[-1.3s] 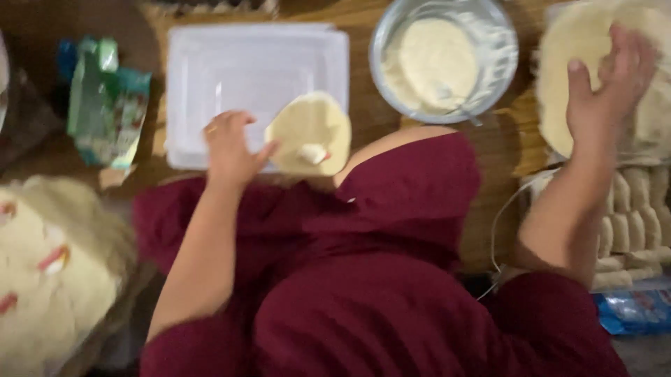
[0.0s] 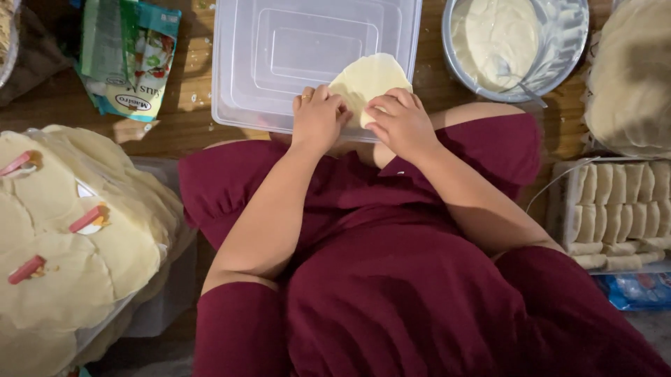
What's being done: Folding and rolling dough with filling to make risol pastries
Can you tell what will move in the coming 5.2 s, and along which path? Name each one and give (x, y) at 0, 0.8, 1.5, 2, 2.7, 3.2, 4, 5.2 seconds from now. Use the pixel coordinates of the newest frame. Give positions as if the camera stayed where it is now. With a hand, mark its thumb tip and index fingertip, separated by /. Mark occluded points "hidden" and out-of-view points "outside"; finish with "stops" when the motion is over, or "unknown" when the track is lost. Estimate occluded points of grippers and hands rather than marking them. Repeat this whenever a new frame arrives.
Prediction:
pale dough wrapper with filling: (368, 92) (374, 91) (383, 92) (373, 95) stops
left hand: (348, 118)/(339, 115) (350, 139)/(351, 118) (388, 142)/(389, 123) (345, 87)/(344, 87) (351, 111)/(348, 98) (363, 136)/(365, 113) (363, 141)/(362, 106) (368, 142)/(368, 105)
right hand: (371, 126)/(366, 112) (420, 104)/(427, 77) (416, 106)/(414, 99) (392, 110)/(392, 96) (409, 100)/(402, 93) (377, 138)/(382, 113) (387, 90)/(391, 87) (392, 96)/(395, 90)

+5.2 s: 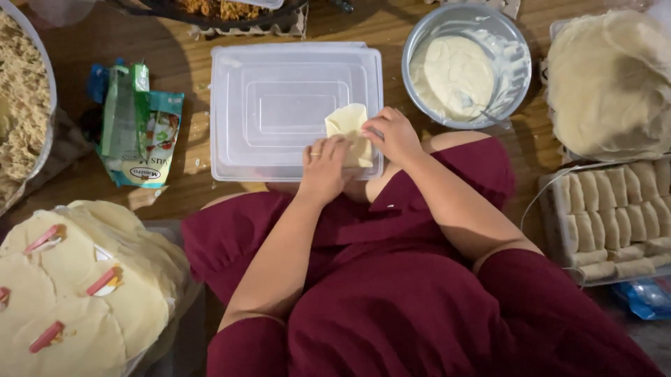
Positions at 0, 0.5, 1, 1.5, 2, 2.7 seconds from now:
pale dough wrapper with filling: (350, 136) (348, 130) (349, 120) (350, 116) (349, 102) (345, 105)
left hand: (351, 177)/(347, 145) (342, 146)/(336, 139) (334, 130)/(332, 120) (336, 133)/(338, 118) (331, 102)/(338, 99) (308, 88)/(354, 86)
right hand: (365, 134)/(367, 129) (364, 147)/(365, 140) (363, 125)/(364, 123) (362, 132)/(356, 116) (365, 99)/(360, 95) (350, 108)/(351, 70)

